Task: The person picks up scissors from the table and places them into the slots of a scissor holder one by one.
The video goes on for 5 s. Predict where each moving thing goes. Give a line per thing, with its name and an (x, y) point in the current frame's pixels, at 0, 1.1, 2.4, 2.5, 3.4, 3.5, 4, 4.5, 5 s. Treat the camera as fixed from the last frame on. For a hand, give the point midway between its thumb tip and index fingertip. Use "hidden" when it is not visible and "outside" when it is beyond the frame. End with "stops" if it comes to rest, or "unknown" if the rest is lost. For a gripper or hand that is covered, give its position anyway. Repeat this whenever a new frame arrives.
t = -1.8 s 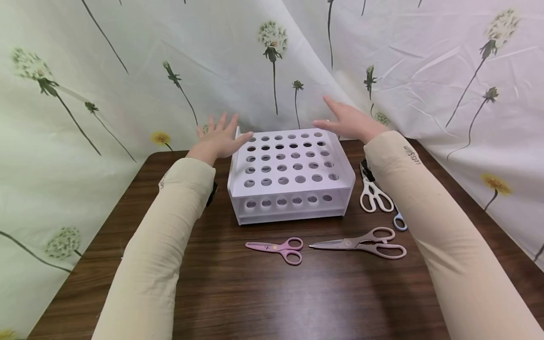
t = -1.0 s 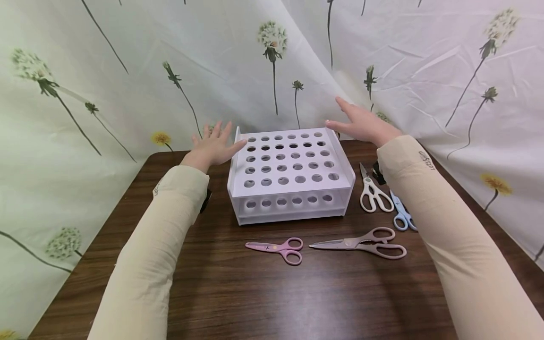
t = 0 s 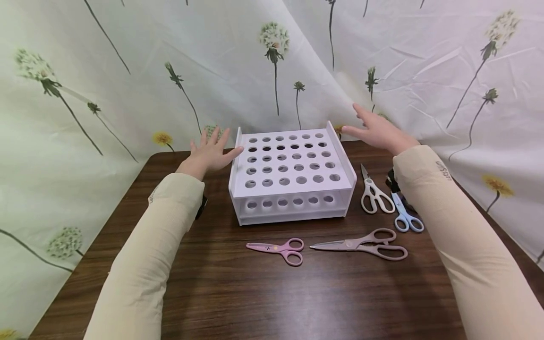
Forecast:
left hand: (224, 137) (221, 142) (225, 152) (226, 153) (228, 157) stops
right hand: (336, 115) (354, 123) (361, 148) (361, 149) (365, 161) (366, 162) (365, 167) (367, 170) (366, 177)

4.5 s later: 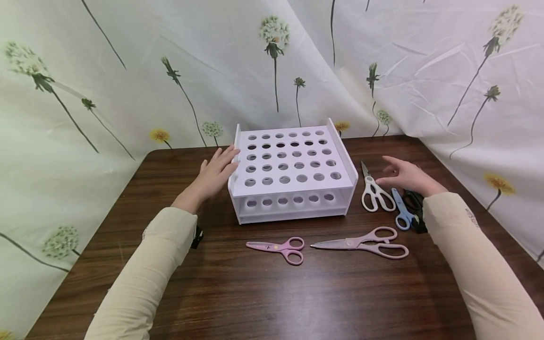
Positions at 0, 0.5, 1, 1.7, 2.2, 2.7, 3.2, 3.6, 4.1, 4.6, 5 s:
white-handled scissors: (371, 186) (371, 186) (371, 186) (372, 187) (372, 186) (371, 188) (371, 188) (373, 184) (376, 166) (379, 148) (381, 138)
right hand: (368, 168) (367, 175) (366, 180) (364, 185) (363, 187) (366, 190) (365, 193) (368, 187) (375, 167) (380, 151) (381, 143)

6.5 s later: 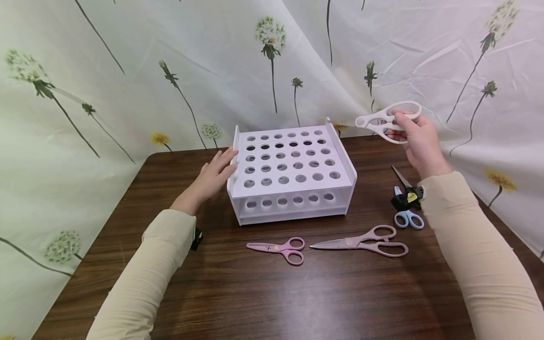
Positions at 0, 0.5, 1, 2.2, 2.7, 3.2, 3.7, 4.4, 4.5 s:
white-handled scissors: (371, 122) (367, 119) (359, 123) (352, 127) (344, 129) (337, 132) (333, 132) (328, 134) (328, 134)
right hand: (381, 114) (378, 109) (366, 106) (355, 108) (351, 105) (343, 105) (335, 105) (327, 108) (328, 108)

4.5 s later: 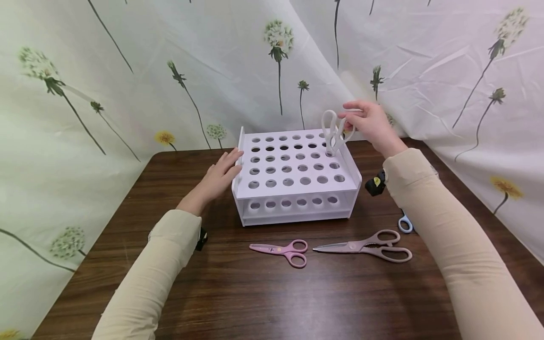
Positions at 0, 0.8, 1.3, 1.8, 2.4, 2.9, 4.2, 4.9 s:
right hand: (334, 111) (341, 112) (345, 114) (350, 116) (362, 116) (373, 114) (397, 113) (405, 116)

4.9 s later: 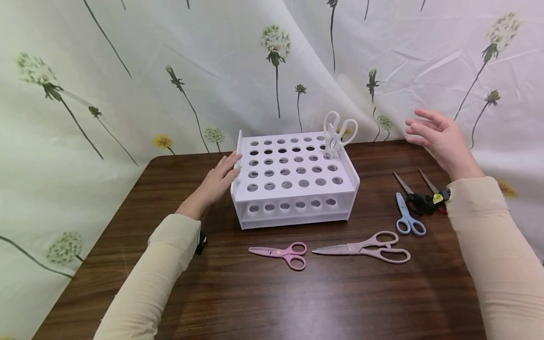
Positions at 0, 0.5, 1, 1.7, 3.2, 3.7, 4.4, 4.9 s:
right hand: (402, 118) (411, 125) (417, 133) (426, 143) (438, 171) (440, 180) (438, 190) (433, 193)

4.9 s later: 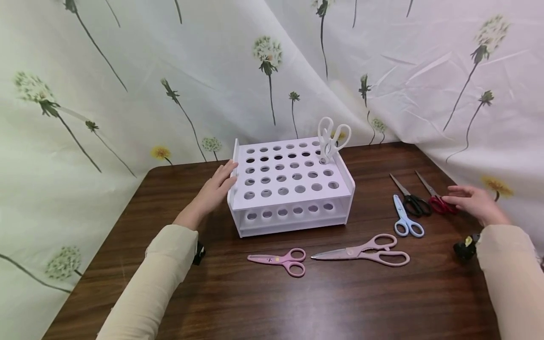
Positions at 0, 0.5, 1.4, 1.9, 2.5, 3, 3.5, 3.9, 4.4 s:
red-handled scissors: (434, 195) (434, 195) (438, 195) (437, 181) (435, 163) (430, 149) (421, 138) (416, 130) (405, 115)

